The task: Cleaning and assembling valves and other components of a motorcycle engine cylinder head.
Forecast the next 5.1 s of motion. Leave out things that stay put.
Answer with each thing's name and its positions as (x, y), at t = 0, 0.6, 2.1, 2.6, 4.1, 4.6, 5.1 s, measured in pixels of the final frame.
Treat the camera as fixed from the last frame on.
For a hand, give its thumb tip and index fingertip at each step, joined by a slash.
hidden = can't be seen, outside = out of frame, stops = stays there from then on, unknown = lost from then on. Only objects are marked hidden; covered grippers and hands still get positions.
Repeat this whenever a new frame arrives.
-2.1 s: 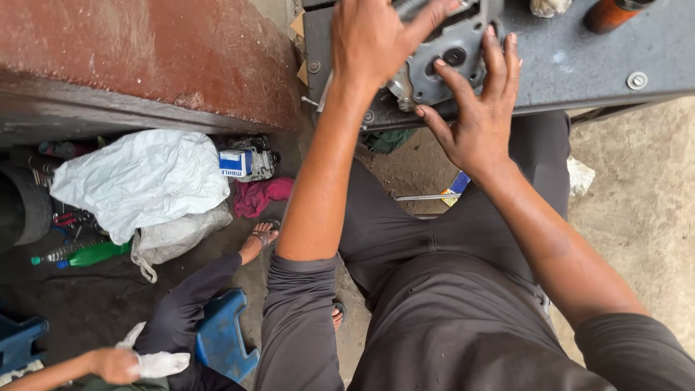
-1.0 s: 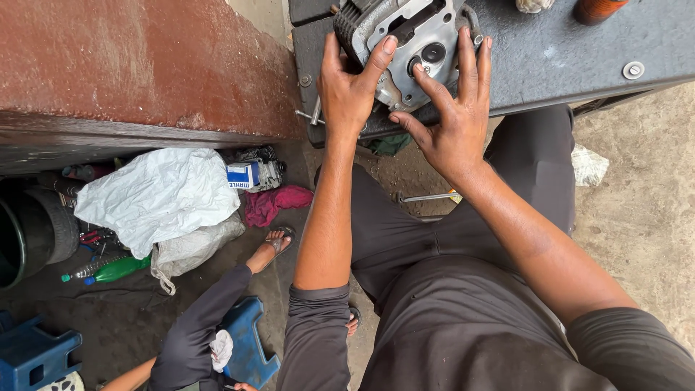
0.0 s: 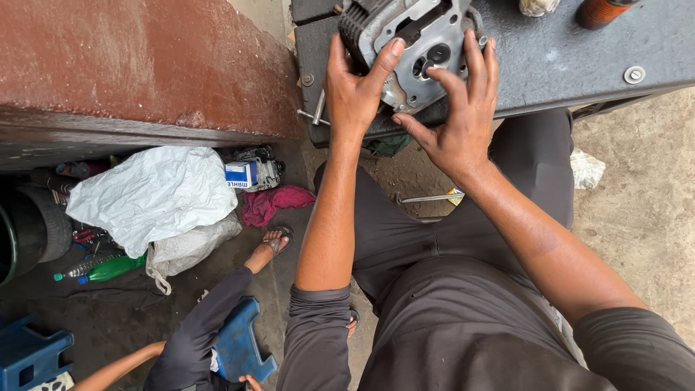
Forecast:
finned metal cylinder head: (410, 46) (410, 44) (415, 36) (416, 35) (420, 45) (415, 45) (427, 64)
engine valve with shiny head: (425, 68) hidden hidden hidden hidden hidden (554, 116)
left hand: (397, 47)/(374, 38) (416, 54)/(348, 3) (442, 46)/outside (445, 74)/(423, 49) (407, 63)/(380, 29) (402, 64)/(377, 27) (412, 112)/(375, 42)
right hand: (398, 122)/(436, 69) outside outside (442, 13)/outside (442, 44)/(492, 21) (429, 86)/(446, 78) (582, 118)/(583, 111)

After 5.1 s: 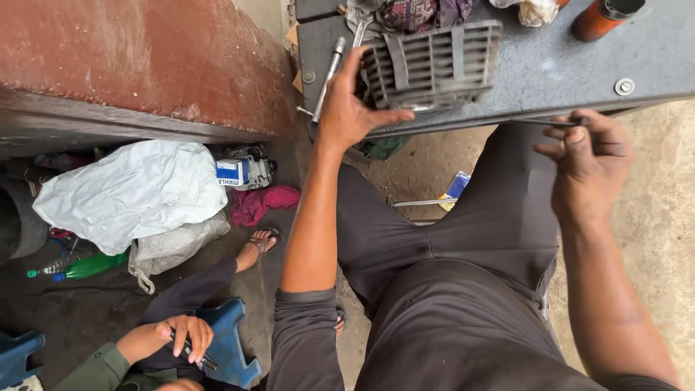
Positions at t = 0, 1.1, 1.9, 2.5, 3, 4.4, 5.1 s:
engine valve with shiny head: (548, 123) (494, 164) (589, 154) (586, 158) (597, 170) (561, 168) (599, 186)
engine valve with dark head: hidden (472, 153) (512, 106) (542, 69) stops
orange can with jagged rim: outside outside outside hidden hidden (607, 58) hidden
left hand: (413, 115)/(377, 44) (461, 154)/(474, 151) (538, 72)/(536, 78) outside unknown
right hand: (576, 126)/(576, 119) (490, 175)/(503, 163) (604, 153)/(606, 153) (604, 155)/(605, 154) (613, 169)/(617, 164) (572, 167)/(578, 161) (611, 182)/(623, 179)

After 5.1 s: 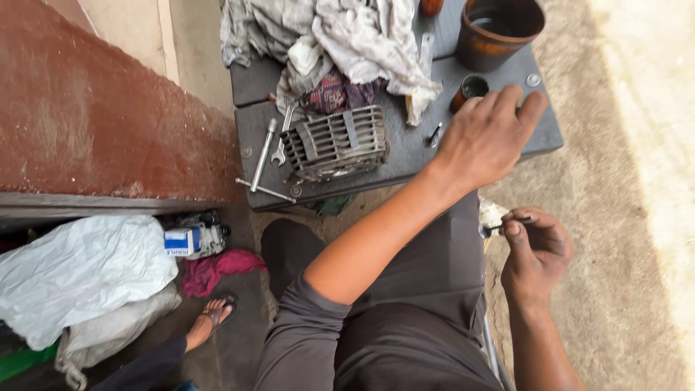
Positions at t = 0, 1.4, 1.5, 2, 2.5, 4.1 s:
engine valve with shiny head: (503, 226) (410, 196) (409, 193) (416, 192) (417, 197) (443, 209)
left hand: (514, 122)/(527, 104) (361, 262)/(358, 205) (361, 264)/(360, 203) (377, 256)/(372, 202) (379, 249)/(375, 200) (376, 240)/(393, 213)
right hand: (510, 221)/(520, 218) (422, 193)/(434, 172) (424, 192)/(436, 176) (430, 186)/(443, 182) (427, 194)/(440, 183) (431, 202)/(475, 191)

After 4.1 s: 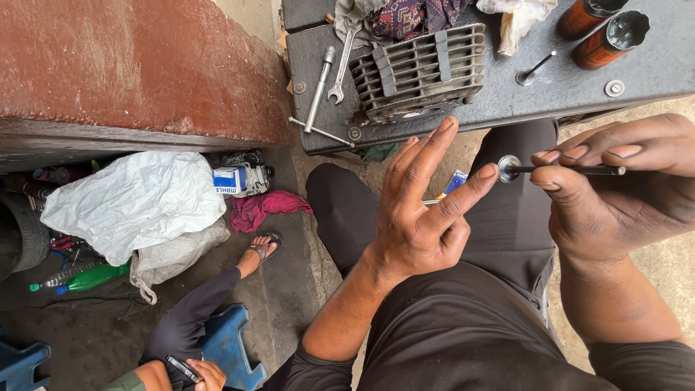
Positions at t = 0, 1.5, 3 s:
stained white rag: (518, 13) (518, 13) outside
left hand: (452, 200)/(493, 171) outside outside

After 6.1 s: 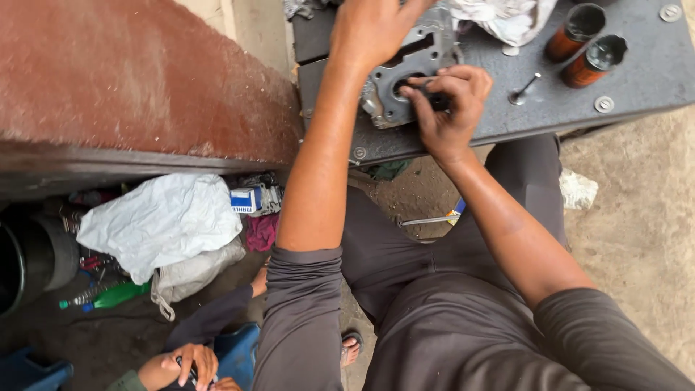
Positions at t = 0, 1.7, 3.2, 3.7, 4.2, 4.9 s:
finned metal cylinder head: hidden (409, 66) (423, 86) (416, 87) (423, 96) (423, 96)
engine valve with dark head: (525, 89) (525, 89) (525, 89) (525, 89) (525, 89) (542, 95)
stained white rag: (502, 16) (502, 16) outside (439, 9) (433, 42) (433, 42)
right hand: (407, 86)/(435, 86) (401, 121)/(423, 105) outside unknown

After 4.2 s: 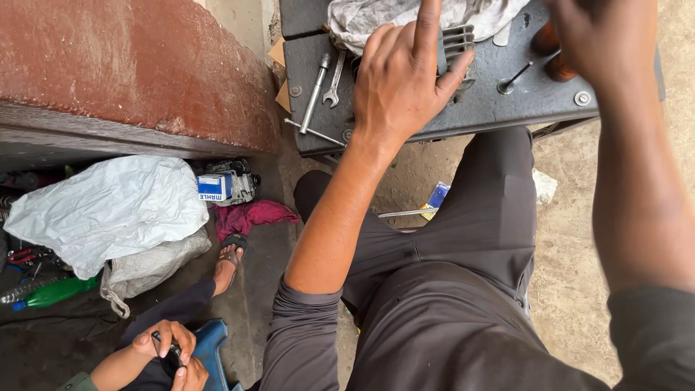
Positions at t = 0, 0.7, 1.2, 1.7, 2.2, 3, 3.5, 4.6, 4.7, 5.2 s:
engine valve with dark head: (514, 78) (540, 89) (583, 121) (594, 124) (599, 129) (582, 139) (578, 144) (581, 153) (581, 155) (592, 163)
left hand: (469, 54)/outside (450, 99)/(424, 41) (465, 199)/(484, 125) (487, 212)/(508, 143) (474, 201)/(511, 151) (467, 213)/(495, 149) (454, 192)/(506, 147) (451, 183)/(512, 153) (451, 179)/(513, 157) (462, 174)/(517, 163)

